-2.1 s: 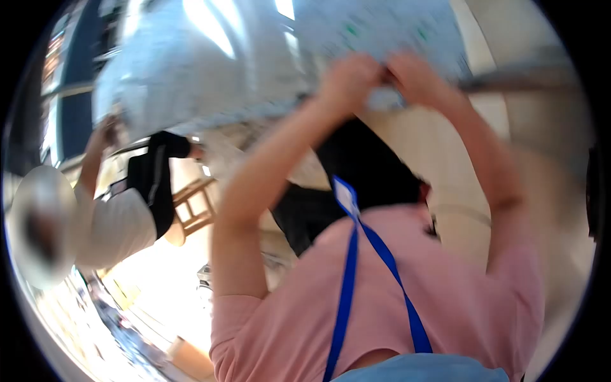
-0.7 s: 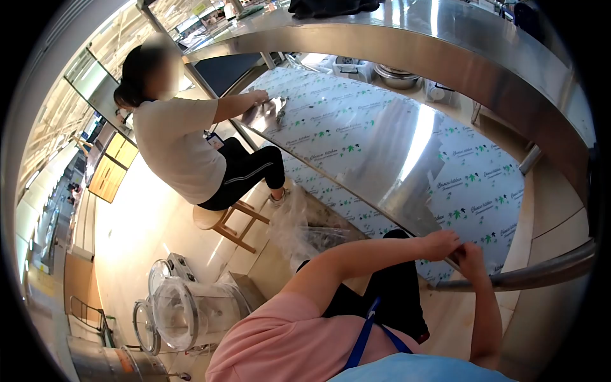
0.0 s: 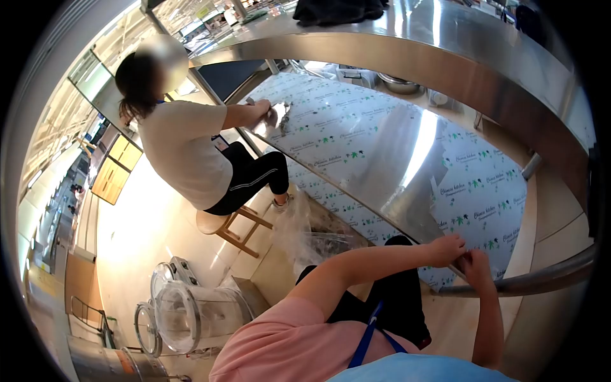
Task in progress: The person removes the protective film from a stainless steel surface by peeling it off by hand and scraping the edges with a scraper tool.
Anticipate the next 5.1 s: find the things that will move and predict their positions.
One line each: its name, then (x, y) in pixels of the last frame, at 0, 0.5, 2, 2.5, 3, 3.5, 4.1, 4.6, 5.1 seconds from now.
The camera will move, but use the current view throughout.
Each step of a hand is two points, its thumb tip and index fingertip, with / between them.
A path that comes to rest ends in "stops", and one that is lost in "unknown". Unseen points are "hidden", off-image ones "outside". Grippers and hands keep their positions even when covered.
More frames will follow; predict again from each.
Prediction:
small scrap of protective film: hidden hidden hidden hidden hidden hidden (444, 224) (419, 213) hidden
left hand: (452, 257)/(457, 254) (462, 257)/(465, 250) (453, 273)/(452, 270) (452, 276)/(456, 273) (454, 272)/(455, 270) (466, 253)/(465, 252) (443, 221)/(445, 219) (417, 210)/(415, 208) (415, 218)/(418, 219)
right hand: (462, 260)/(467, 260) (461, 257)/(467, 263) (459, 280)/(459, 279) (456, 280)/(460, 279) (459, 278)/(460, 280) (470, 259)/(472, 257) (447, 215)/(442, 220) (427, 222)/(434, 225) (443, 224)/(445, 229)

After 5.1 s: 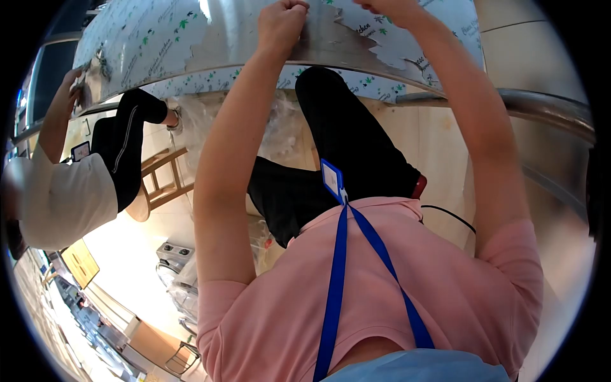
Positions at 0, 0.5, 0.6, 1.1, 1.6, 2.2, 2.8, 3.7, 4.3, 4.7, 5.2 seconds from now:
flat metal scraper blade: (332, 36) (332, 36) (332, 36) (332, 36) (332, 36) hidden hidden hidden hidden hidden (381, 58)
small scrap of protective film: hidden hidden hidden (337, 4) (230, 88) (170, 123) (168, 119) hidden hidden hidden hidden
left hand: (298, 11)/(305, 10) outside (292, 4)/outside outside (225, 94)/(226, 89) (177, 127)/(171, 118) (169, 120)/(171, 117) (164, 118)/(164, 123) (163, 112)/(158, 124) (160, 103)/(160, 112) (165, 94)/(156, 94)
right hand: (350, 0)/(356, 5) (327, 12)/(337, 14) (335, 13)/(341, 13) outside (219, 88)/(229, 85) (234, 83)/(237, 72) (357, 72)/(352, 63) (396, 94)/(384, 82) (389, 94)/(379, 80) (382, 90)/(374, 79) (386, 54)/(387, 50)

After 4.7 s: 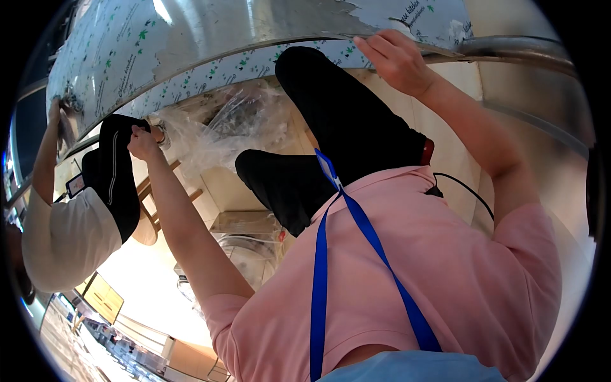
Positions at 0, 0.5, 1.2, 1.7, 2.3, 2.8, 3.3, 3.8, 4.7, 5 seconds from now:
flat metal scraper blade: hidden (360, 17) (366, 12) (370, 18) (362, 49) (340, 33) (389, 31) (378, 24) (355, 36) (356, 35)
left hand: (138, 122)/(140, 131) (139, 111)/(130, 114) (325, 13)/(324, 6) (206, 54)/(213, 42) (134, 128)/(132, 130) (142, 108)/(139, 111) (337, 29)/(341, 37) (336, 31)/(341, 36) (324, 39)/(332, 34) (321, 39)/(330, 36)
right hand: (369, 50)/(357, 40) (364, 12)/(364, 7) (369, 12)/(367, 13) (383, 29)/(377, 22) (373, 61)/(369, 49) (354, 50)/(353, 40) (397, 45)/(397, 35) (390, 34)/(386, 24) (382, 42)/(370, 31) (378, 47)/(373, 38)

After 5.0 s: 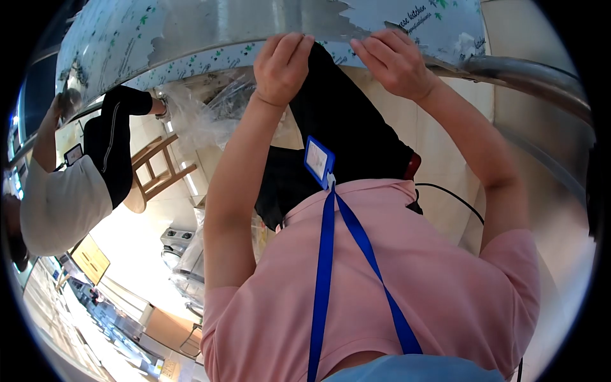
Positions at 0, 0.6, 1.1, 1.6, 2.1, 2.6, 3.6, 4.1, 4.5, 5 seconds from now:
flat metal scraper blade: (332, 40) (331, 37) (345, 36) (377, 38) (379, 41) (375, 40) (365, 27) (365, 28) (361, 24) (362, 22)
left hand: (303, 40)/(311, 38) (302, 37)/(307, 36) (311, 40)/(323, 32) (358, 43)/(372, 34) (357, 41)/(370, 33) (351, 41)/(363, 33) (338, 32)/(352, 23) (337, 36)/(348, 27) (335, 26)/(339, 22) (342, 25)/(341, 21)
right hand: (363, 53)/(357, 44) (360, 51)/(357, 43) (373, 53)/(370, 45) (393, 51)/(388, 40) (400, 45)/(391, 37) (396, 47)/(388, 38) (381, 46)/(379, 39) (385, 49)/(383, 43) (380, 46)/(378, 41) (380, 47)/(381, 39)

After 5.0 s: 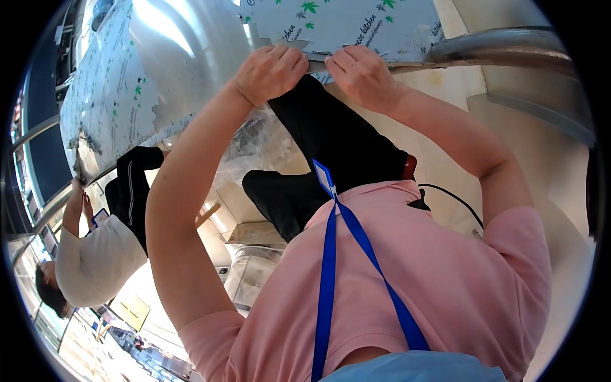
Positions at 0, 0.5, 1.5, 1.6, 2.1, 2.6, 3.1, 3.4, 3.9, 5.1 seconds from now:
flat metal scraper blade: (316, 57) (316, 56) (338, 60) (337, 59) (327, 57) (321, 55) (316, 52) (321, 51) (309, 46) hidden
left hand: (300, 66)/(299, 63) (296, 65)/(299, 56) (318, 74)/(314, 75) (317, 73)/(313, 74) (307, 69)/(306, 68) (301, 67)/(303, 61) (296, 62)/(298, 58) (299, 66)/(303, 59) (234, 72)/(240, 57) (297, 21)/(295, 20)
right hand: (338, 73)/(337, 66) (335, 75)/(337, 71) (361, 68)/(353, 65) (359, 67)/(351, 63) (347, 64)/(339, 60) (340, 65)/(333, 60) (334, 63)/(328, 58) (341, 67)/(335, 62) (320, 52)/(327, 47) (324, 33)/(325, 29)

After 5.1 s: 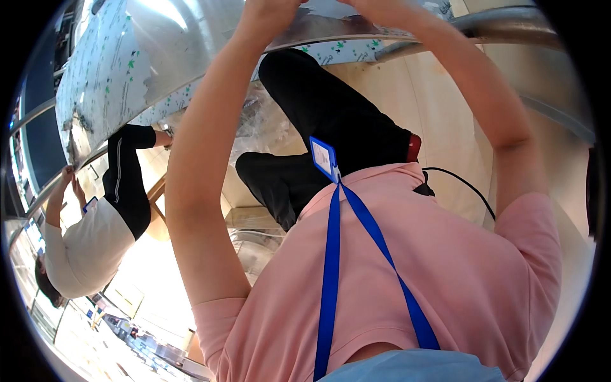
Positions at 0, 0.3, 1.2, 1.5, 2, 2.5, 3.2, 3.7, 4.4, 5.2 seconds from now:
flat metal scraper blade: hidden hidden (252, 30) (252, 30) (281, 35) (311, 43) (369, 26) (373, 29) (368, 25) (390, 36)
small scrap of protective film: hidden (286, 3) (147, 125) (165, 133) (150, 138) hidden hidden hidden hidden hidden
left hand: outside outside (149, 131)/(141, 122) (164, 135)/(160, 128) (153, 139)/(150, 139) (149, 141)/(147, 144) (152, 136)/(151, 136) (143, 133)/(141, 139) (142, 131)/(140, 138) (368, 40)/(380, 32)
right hand: (336, 2)/outside outside (146, 127)/(142, 126) (173, 131)/(167, 119) (292, 50)/(276, 33) (333, 42)/(319, 27) (410, 49)/(396, 35) (406, 54)/(397, 40) (393, 47)/(389, 35) (410, 54)/(404, 42)

